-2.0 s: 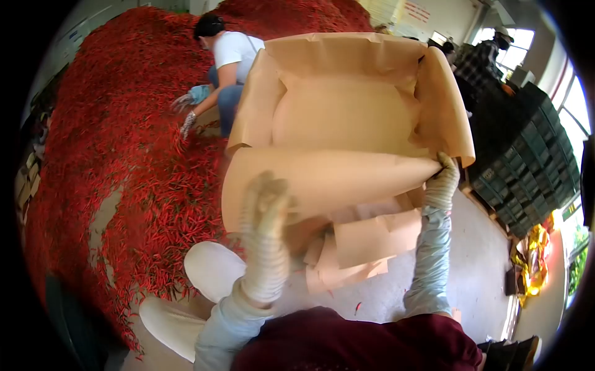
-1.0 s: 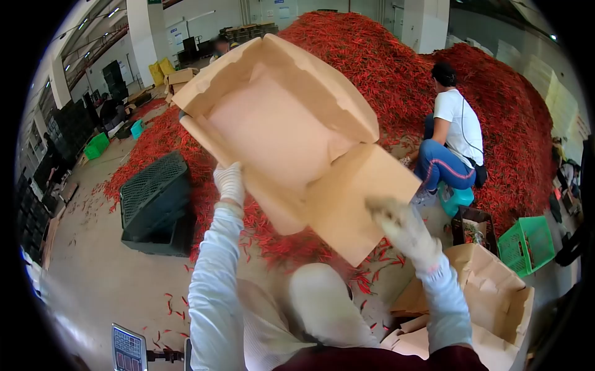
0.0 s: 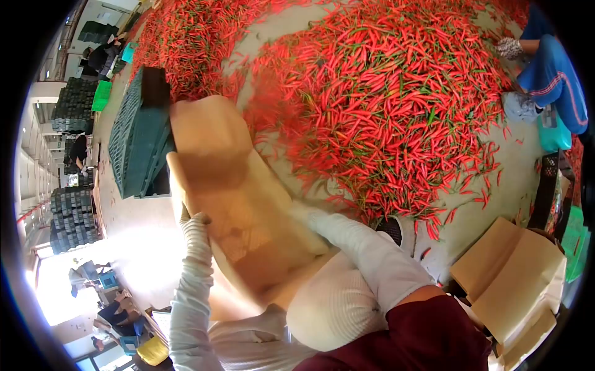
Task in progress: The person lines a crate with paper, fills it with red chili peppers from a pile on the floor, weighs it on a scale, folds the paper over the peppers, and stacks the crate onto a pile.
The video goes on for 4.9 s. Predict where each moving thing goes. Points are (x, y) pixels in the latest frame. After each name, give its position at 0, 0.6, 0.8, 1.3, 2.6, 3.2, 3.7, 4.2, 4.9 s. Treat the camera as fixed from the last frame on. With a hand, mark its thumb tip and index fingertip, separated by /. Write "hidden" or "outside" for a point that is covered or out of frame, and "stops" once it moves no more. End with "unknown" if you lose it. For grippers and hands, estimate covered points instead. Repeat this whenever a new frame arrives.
paper-lined crate: (246, 223) (263, 177) (268, 168) (281, 165) (265, 171) (263, 151) (270, 153) (269, 155) (264, 150)
batch of red chili peppers: (372, 107) (372, 107) (381, 91) (356, 123) (294, 153) (315, 124) (323, 126) (330, 137) (328, 131)
left hand: (204, 216)/(193, 193) (210, 187)/(205, 172) (214, 176)/(208, 163) (224, 160)/(215, 150) (222, 168)/(216, 159) (229, 157)/(208, 146) (226, 155)/(213, 144) stops
right hand: (282, 209)/(284, 201) (378, 98)/(380, 93) (443, 55)/(444, 60) (317, 113)/(318, 91) (336, 57)/(342, 58) (345, 28)/(354, 31) (425, 79)/(425, 79) (427, 84)/(421, 90) (402, 86)/(399, 92)

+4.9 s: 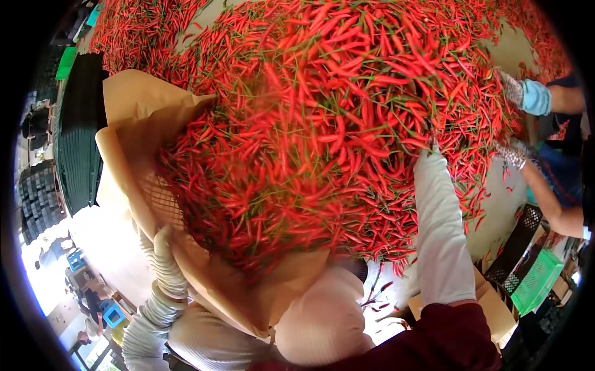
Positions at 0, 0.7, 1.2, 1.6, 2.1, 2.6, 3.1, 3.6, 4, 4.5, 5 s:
paper-lined crate: (209, 209) (203, 214) (212, 220) (213, 215) (205, 233) (205, 231) (216, 223) (197, 220) (202, 220) stops
batch of red chili peppers: (297, 153) (280, 166) (225, 205) (190, 235) (190, 245) (179, 256) (201, 231) (182, 230) (199, 223) (203, 229) (194, 233)
left hand: (164, 229)/(146, 200) (161, 239)/(141, 204) (152, 253)/(151, 240) (158, 250)/(144, 242) (249, 335)/(252, 313) (225, 311)/(216, 304) (218, 289)/(213, 278) (212, 301)/(210, 286) (167, 221)/(146, 207) (164, 228)/(145, 215) (188, 261)/(169, 251)
right hand: (406, 115)/(397, 113) (364, 119)/(360, 115) (174, 163)/(189, 139) (121, 193)/(143, 173) (141, 234)/(153, 197) (201, 275)/(197, 236) (229, 279)/(212, 265) (224, 279)/(209, 264) (164, 200)/(148, 168) (178, 217)/(168, 185) (204, 263)/(189, 233)

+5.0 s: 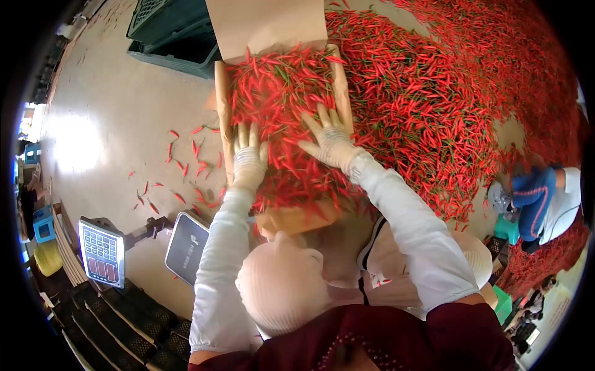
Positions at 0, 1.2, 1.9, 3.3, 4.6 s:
handful of red chili peppers: hidden hidden (408, 171) (319, 108) hidden
left hand: (265, 150)/(254, 127) (311, 202)/(317, 197) (399, 173)/(379, 169) (295, 97)/(275, 80) (275, 81)/(272, 61)
right hand: (301, 151)/(307, 116) (452, 180)/(455, 175) (428, 158)/(426, 152) (347, 87)/(336, 86) (294, 66)/(288, 44)

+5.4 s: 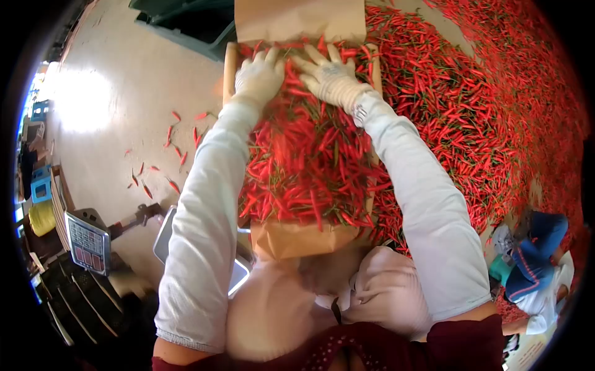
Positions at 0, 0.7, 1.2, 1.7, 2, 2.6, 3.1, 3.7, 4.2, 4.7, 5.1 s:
paper-lined crate: (305, 139) (305, 139) (305, 139) (305, 139) (305, 139) (305, 139) (305, 139) (296, 137) (294, 146) (312, 143) (295, 156)
batch of red chili peppers: (307, 139) (304, 131) (301, 136) (301, 136) (301, 136) (301, 136) (301, 136) (291, 137) (290, 147) (309, 146) (295, 161)
handful of red chili peppers: hidden hidden (405, 169) (434, 179) (324, 203) hidden hidden hidden hidden hidden hidden
left hand: (280, 70)/(272, 54) (282, 143)/(280, 113) (359, 208)/(375, 187) (313, 218)/(323, 203) (255, 209)/(252, 192) (290, 199)/(277, 166) (269, 242)/(276, 231) (273, 241)/(278, 234) (273, 230)/(276, 224) (211, 187)/(212, 179) (207, 232)/(204, 225)
right hand: (304, 88)/(298, 66) (330, 160)/(341, 124) (388, 186)/(406, 153) (433, 174)/(435, 163) (348, 211)/(349, 164) (380, 180)/(382, 142) (387, 180)/(391, 156) (334, 62)/(328, 46) (315, 45)/(327, 41) (422, 70)/(427, 87) (440, 61)/(426, 75)

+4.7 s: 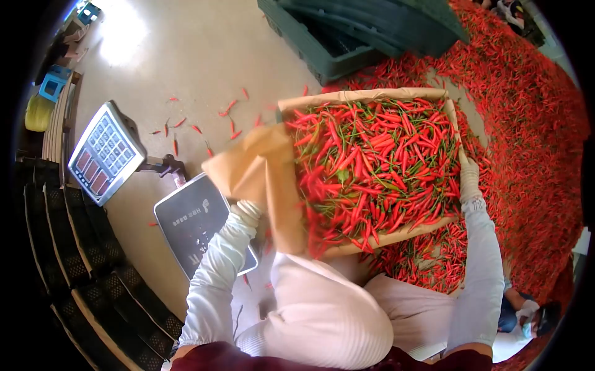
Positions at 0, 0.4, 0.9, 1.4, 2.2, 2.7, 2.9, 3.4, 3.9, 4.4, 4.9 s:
paper-lined crate: (372, 172) (376, 174) (317, 212) (288, 215) (298, 216) stops
batch of red chili peppers: (374, 172) (380, 173) (316, 210) (286, 213) (303, 223) stops
green leaf: (343, 175) (343, 175) (343, 175) (343, 175) (343, 175) (343, 175) (343, 175) (343, 175) (343, 175) (245, 234) (330, 246)
left hand: (270, 170)/(271, 164) (248, 207)/(245, 200) (212, 273)/(207, 271) (193, 274)/(188, 273) (219, 217)/(207, 204) (299, 224)/(294, 228) (394, 262)/(392, 255) (363, 301)/(359, 292) (379, 291)/(375, 284) (253, 251)/(246, 258) (366, 281)/(360, 277)
right hand: (461, 151)/(457, 163) (480, 149)/(470, 154) (405, 153)/(402, 166) (376, 157)/(373, 162) (440, 178)/(436, 169) (426, 206)/(420, 198) (403, 246)/(388, 241) (407, 243)/(397, 243) (407, 250)/(398, 249) (409, 252)/(400, 249) (408, 257)/(392, 247)

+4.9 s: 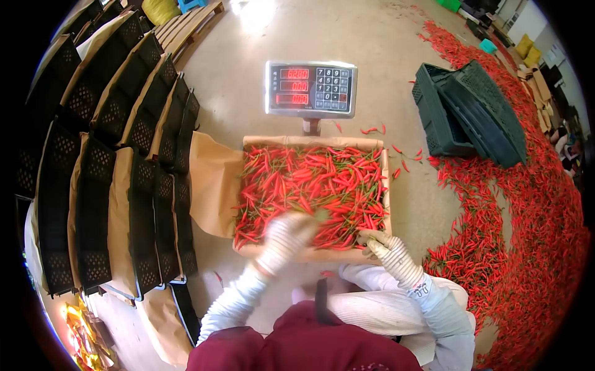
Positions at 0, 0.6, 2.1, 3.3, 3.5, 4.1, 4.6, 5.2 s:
left hand: (331, 235)/(329, 234) (434, 318)/(444, 310) (445, 343)/(449, 343) (247, 191)/(256, 174) (288, 188)/(285, 167) (262, 191)/(259, 178) (289, 200)/(277, 180) unknown
right hand: (370, 242)/(362, 231) (514, 298)/(515, 291) unknown

